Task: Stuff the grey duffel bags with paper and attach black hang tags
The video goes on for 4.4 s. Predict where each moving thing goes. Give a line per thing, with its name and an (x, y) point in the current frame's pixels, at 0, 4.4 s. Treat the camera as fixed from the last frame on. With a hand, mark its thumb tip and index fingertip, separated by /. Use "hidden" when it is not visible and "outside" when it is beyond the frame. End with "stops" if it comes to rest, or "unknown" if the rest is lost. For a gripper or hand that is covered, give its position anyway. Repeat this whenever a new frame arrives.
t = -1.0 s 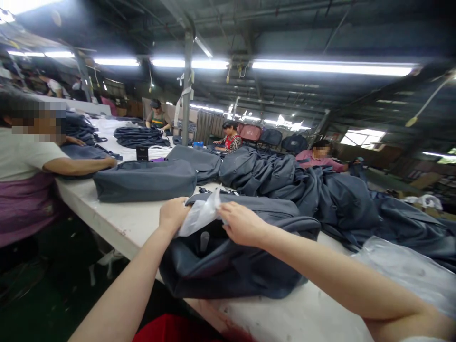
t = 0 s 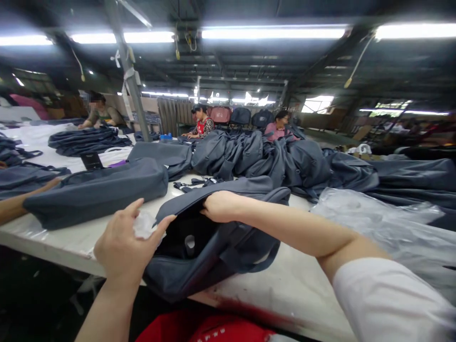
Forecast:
grey duffel bag: (217, 237) (196, 231)
small crumpled white wad: (143, 225) (243, 305)
left hand: (166, 216)/(147, 200) (252, 299)/(246, 313)
right hand: (205, 209)/(214, 211) (334, 290)/(330, 288)

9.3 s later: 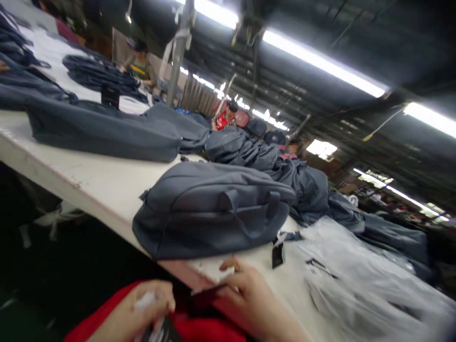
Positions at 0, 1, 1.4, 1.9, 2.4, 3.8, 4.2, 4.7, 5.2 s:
small crumpled white wad: hidden (154, 287) (157, 274) (179, 257) (183, 291) (185, 285) (181, 283) (186, 270) (184, 265)
black hang tags with white label: (208, 294) (201, 267) (205, 271) (222, 262) (206, 282) (205, 283) (203, 291) (199, 290) (190, 310)
right hand: (223, 288)/(222, 295) (214, 267)/(218, 279) (216, 261)/(215, 271) (230, 251)/(233, 263) (217, 271)/(213, 277) (229, 242)/(225, 252) (251, 212)/(248, 217) (202, 262)/(202, 272) (207, 258)/(212, 275)

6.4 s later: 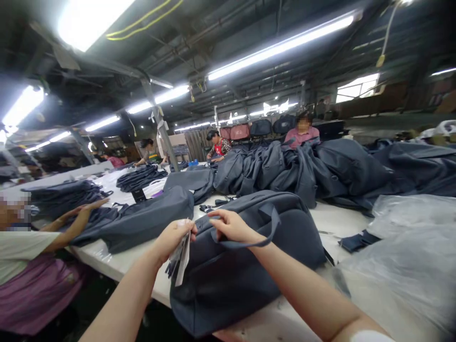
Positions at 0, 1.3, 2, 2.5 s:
grey duffel bag: (246, 256) (252, 258) (254, 250) (255, 250)
black hang tags with white label: (180, 258) (211, 251) (222, 251) (225, 253)
left hand: (196, 221)/(195, 233) (211, 223)/(214, 225) (209, 226)/(214, 226) (214, 229)/(218, 229)
right hand: (211, 223)/(207, 216) (236, 233)/(239, 244) (232, 314)/(220, 265) (224, 276)/(215, 259)

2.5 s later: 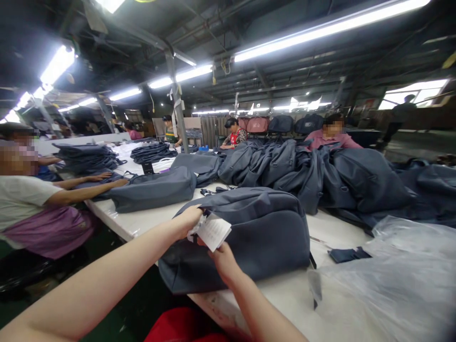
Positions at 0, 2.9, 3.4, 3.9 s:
grey duffel bag: (242, 237) (232, 210) (178, 159) (178, 159)
small crumpled white wad: hidden (120, 230) (158, 223) (222, 269)
black hang tags with white label: (213, 232) (198, 222) (148, 145) hidden
left hand: (206, 208)/(211, 210) (130, 198)/(134, 196) (164, 220)/(165, 212) (230, 265)/(233, 264)

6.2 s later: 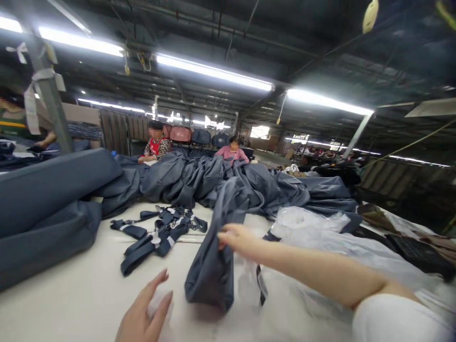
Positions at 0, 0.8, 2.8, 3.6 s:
small crumpled white wad: hidden (72, 325) hidden outside
grey duffel bag: (215, 249) (178, 269) (182, 290) (163, 301)
left hand: (176, 286)/(170, 265) (112, 311)/(94, 332) unknown
right hand: (222, 235)/(222, 239) (192, 284)/(187, 283) (206, 217)/(202, 208) (197, 218)/(196, 209)

